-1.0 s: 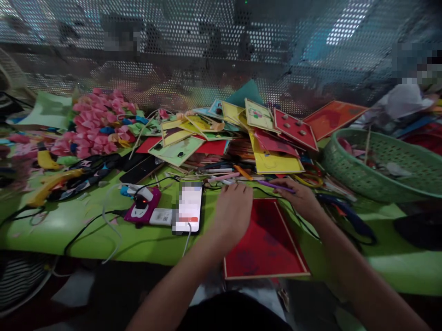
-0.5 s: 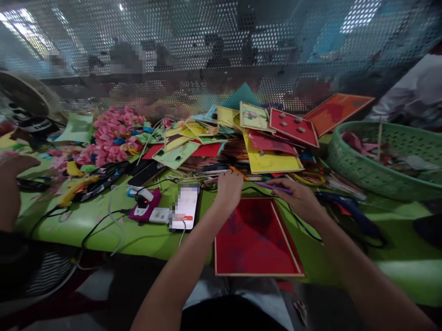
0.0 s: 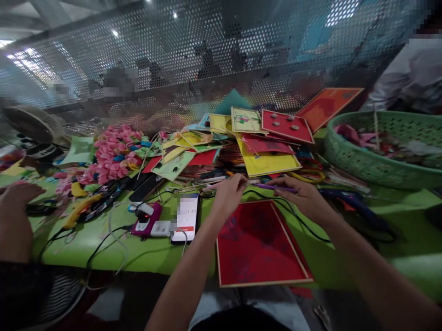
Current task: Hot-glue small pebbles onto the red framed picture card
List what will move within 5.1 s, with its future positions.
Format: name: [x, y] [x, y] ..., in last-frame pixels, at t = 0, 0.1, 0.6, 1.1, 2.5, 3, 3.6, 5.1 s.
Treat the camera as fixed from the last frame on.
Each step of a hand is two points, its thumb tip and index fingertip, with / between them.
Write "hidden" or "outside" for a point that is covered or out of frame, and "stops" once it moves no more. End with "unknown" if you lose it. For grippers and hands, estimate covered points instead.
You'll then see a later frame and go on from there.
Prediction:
purple pen: [276, 188] [276, 188] [271, 189] [270, 190] hidden hidden hidden [258, 195]
small green pebble: hidden hidden hidden hidden hidden hidden [218, 199] [228, 245]
left hand: [243, 186]/[248, 185] [245, 187]/[250, 186] [255, 184]/[258, 184] [259, 184]/[258, 186] [227, 258]/[230, 252] [229, 260]/[229, 253] [214, 242]/[218, 230] [228, 249]/[225, 241]
right hand: [274, 189]/[267, 186] [274, 190]/[267, 186] [277, 188]/[270, 188] [277, 186]/[271, 187] [224, 191]/[221, 191] [212, 194]/[209, 191] [215, 199]/[216, 194] [233, 248]/[227, 237]

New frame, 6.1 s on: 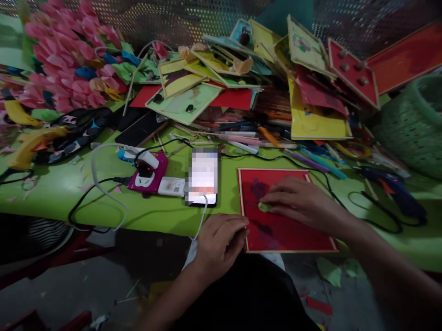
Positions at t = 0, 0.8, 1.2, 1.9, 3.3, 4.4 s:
small green pebble: [264, 207] [264, 206] [266, 204] [288, 203] [342, 274] [337, 143]
left hand: [242, 230]/[252, 225] [243, 229]/[250, 222] [249, 227]/[256, 218] [281, 202]/[284, 202] [345, 278]/[328, 265] [273, 207]/[265, 181]
right hand: [272, 207]/[260, 202] [270, 206]/[263, 204] [268, 208]/[263, 201] [294, 209]/[283, 206] [360, 290]/[343, 275] [346, 137]/[334, 156]

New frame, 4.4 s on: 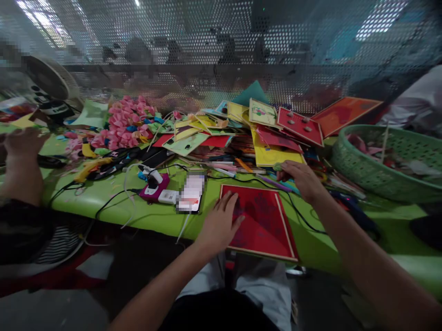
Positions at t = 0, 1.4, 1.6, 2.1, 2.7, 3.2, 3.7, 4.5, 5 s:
red framed picture card: [256, 222] [260, 212] stops
small green pebble: [278, 167] [267, 181] [267, 178] [268, 180] [268, 178] stops
left hand: [242, 216]/[238, 196] [271, 177]/[267, 180] [269, 176]/[264, 178] [272, 180]/[270, 178] [271, 178]/[268, 178] [271, 179]/[268, 180] [270, 177]/[266, 177] stops
right hand: [279, 163]/[280, 176] [271, 179]/[279, 189] [269, 181]/[277, 189] [267, 186]/[272, 188] [270, 183]/[275, 191] [271, 185]/[274, 191] [266, 184]/[272, 191] [268, 183]/[272, 190] [270, 181]/[275, 191]

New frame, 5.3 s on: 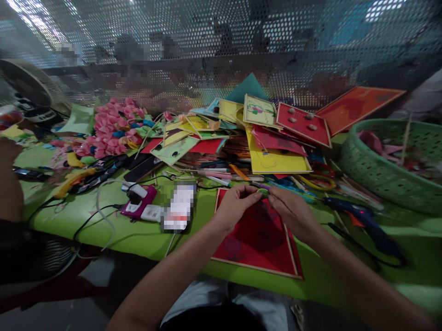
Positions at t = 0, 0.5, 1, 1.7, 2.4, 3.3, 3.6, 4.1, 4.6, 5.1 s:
right hand: [269, 196]/[276, 207] [268, 195]/[275, 207] [269, 194]/[276, 206] [271, 194]/[279, 206] [273, 195]/[280, 206] [268, 194]/[268, 199] [268, 193]/[267, 199] [274, 196]/[276, 203] stops

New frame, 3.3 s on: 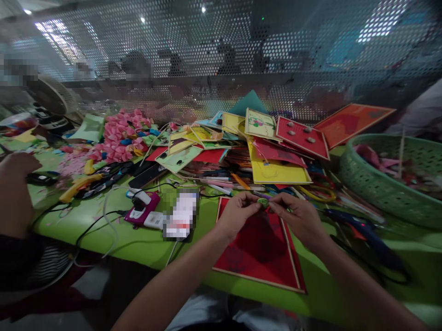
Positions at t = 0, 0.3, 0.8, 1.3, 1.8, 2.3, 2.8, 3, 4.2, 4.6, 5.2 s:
left hand: [267, 206]/[258, 202] [267, 206]/[258, 202] [270, 206]/[259, 205] [267, 203]/[259, 204] [267, 204]/[260, 205] [266, 202]/[260, 204] [264, 201]/[257, 199] [267, 202]/[262, 202] [269, 207]/[273, 203] [268, 202]/[270, 202] [264, 204]/[265, 201]
right hand: [269, 204]/[269, 209] [270, 203]/[268, 209] [275, 206]/[277, 214] [274, 206]/[276, 214] [275, 208]/[276, 215] [274, 209]/[274, 217] [275, 201]/[276, 203] [267, 206]/[265, 196] [269, 209]/[262, 201] [270, 207]/[263, 198] [268, 202]/[268, 208]

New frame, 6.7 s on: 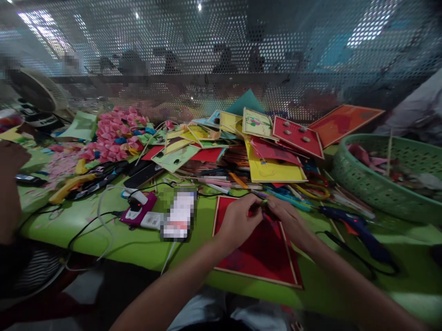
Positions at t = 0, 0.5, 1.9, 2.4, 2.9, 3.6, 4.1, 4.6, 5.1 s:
left hand: [261, 210]/[264, 211] [260, 210]/[263, 211] [263, 205]/[263, 206] [266, 203]/[263, 203] [263, 203]/[261, 200] [262, 205]/[263, 202] [266, 204]/[259, 198] [270, 208]/[261, 202] [270, 211]/[267, 206]
right hand: [267, 201]/[264, 209] [267, 201]/[265, 211] [267, 201]/[264, 210] [268, 199]/[261, 210] [268, 200]/[266, 209] [272, 204]/[273, 213] [268, 199]/[268, 206] [266, 203]/[270, 214] unknown

